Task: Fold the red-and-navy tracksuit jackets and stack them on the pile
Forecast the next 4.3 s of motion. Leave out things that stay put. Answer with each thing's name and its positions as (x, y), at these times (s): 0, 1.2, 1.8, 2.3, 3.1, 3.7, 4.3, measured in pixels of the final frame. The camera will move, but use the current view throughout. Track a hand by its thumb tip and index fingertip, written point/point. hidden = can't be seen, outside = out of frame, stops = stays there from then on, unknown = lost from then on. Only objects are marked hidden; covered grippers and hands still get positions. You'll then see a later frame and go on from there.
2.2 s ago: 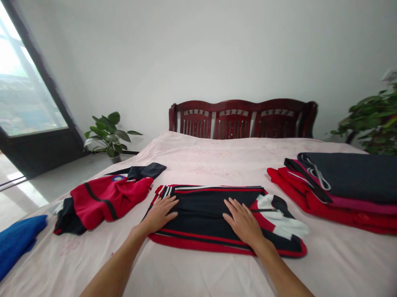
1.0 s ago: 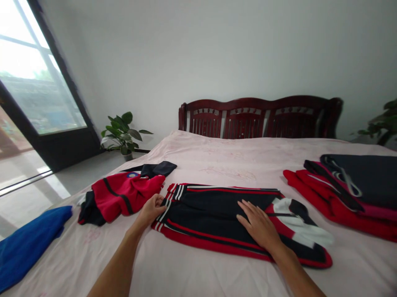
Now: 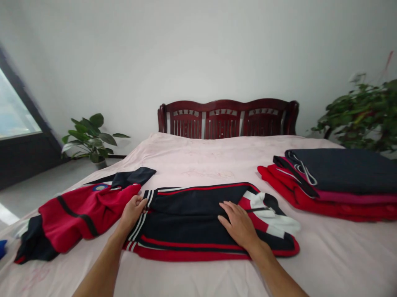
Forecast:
red-and-navy tracksuit jacket with white collar: (208, 223) (206, 226) (203, 224) (203, 224) (203, 224) (201, 221) (196, 222)
left hand: (148, 198)/(143, 202) (148, 197)/(146, 199) (170, 203)/(172, 194) unknown
right hand: (221, 215)/(220, 204) (245, 185)/(247, 188) (218, 200)/(217, 191) (217, 207)/(219, 195) (255, 217)/(247, 209) (269, 213)/(273, 217) (279, 223)/(288, 232)

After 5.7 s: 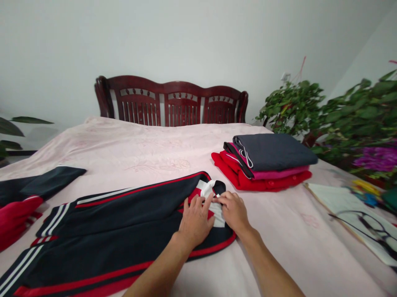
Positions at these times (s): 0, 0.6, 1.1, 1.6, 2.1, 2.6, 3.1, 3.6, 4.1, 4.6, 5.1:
left hand: (212, 214)/(213, 194) (213, 214)/(213, 201) (213, 215)/(213, 201) (213, 215)/(213, 201) (213, 215)/(213, 201) (213, 215)/(213, 201) (212, 215)/(213, 201) (188, 199)/(197, 196) (166, 252)/(176, 226) (163, 258)/(174, 231) (157, 242)/(170, 226)
right hand: (226, 204)/(213, 200) (231, 202)/(220, 193) (230, 202)/(220, 196) (224, 196)/(221, 198) (225, 192)/(223, 196) stops

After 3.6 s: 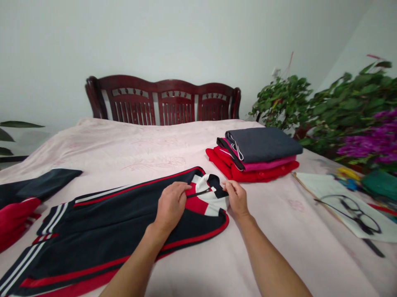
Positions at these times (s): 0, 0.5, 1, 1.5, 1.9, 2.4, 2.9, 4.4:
red-and-navy tracksuit jacket with white collar: (126, 229) (120, 231) (129, 228) (130, 228) (132, 226) (144, 221) stops
left hand: (183, 192)/(192, 189) (164, 241)/(172, 217) (161, 246)/(171, 222) (155, 233)/(167, 218) (155, 246)/(169, 221) (162, 256)/(164, 222) (97, 267)/(105, 234) (63, 247)/(76, 236)

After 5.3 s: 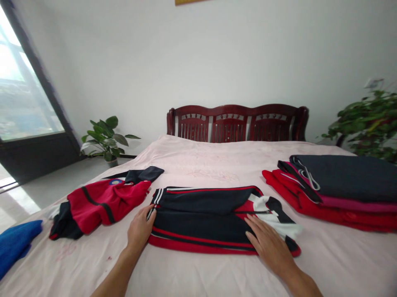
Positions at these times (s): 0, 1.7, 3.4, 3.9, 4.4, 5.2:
left hand: (153, 210)/(154, 205) (163, 196)/(162, 198) (150, 205)/(149, 206) (155, 199)/(153, 206) unknown
right hand: (247, 233)/(244, 218) (185, 223)/(183, 210) (268, 204)/(269, 208) (262, 202)/(265, 203) (209, 222)/(205, 209) (207, 212)/(201, 203)

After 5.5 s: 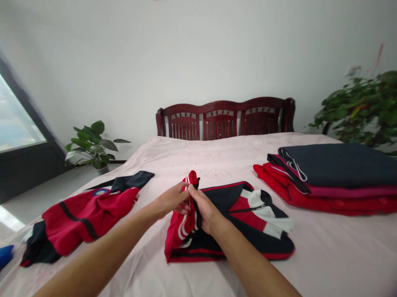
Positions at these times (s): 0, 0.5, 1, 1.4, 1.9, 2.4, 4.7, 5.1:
red-and-navy tracksuit jacket with white collar: (226, 221) (230, 222) (235, 223) (235, 224) (234, 224) (234, 222) (252, 223) (229, 229)
left hand: (193, 193)/(192, 187) (210, 221)/(210, 207) (231, 253)/(230, 227) (214, 260)/(222, 245) (215, 254)/(216, 263) (218, 251)/(220, 263) (260, 268)/(260, 238) (236, 228)/(237, 218)
right hand: (189, 186)/(183, 187) (231, 205)/(226, 194) (249, 201)/(245, 188) (205, 185)/(204, 185) (201, 185)/(199, 186) (198, 180)/(196, 178) unknown

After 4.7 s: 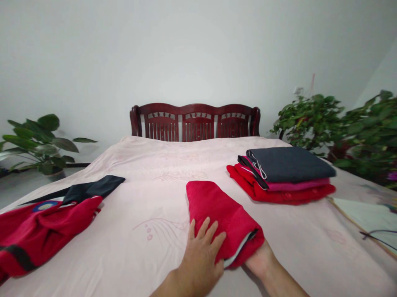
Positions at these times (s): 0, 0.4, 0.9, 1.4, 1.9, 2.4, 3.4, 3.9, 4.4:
red-and-navy tracksuit jacket with white collar: (222, 221) (201, 230) (200, 237) (204, 241) (192, 184) (186, 219) (184, 216) (184, 215) (185, 205)
left hand: (227, 263)/(228, 234) (207, 229)/(209, 218) (213, 269)/(218, 247) (182, 239)/(174, 215) (163, 200)/(174, 189) (161, 234)/(167, 225) (161, 209)/(166, 200) (174, 219)/(178, 210) (179, 213)/(179, 209)

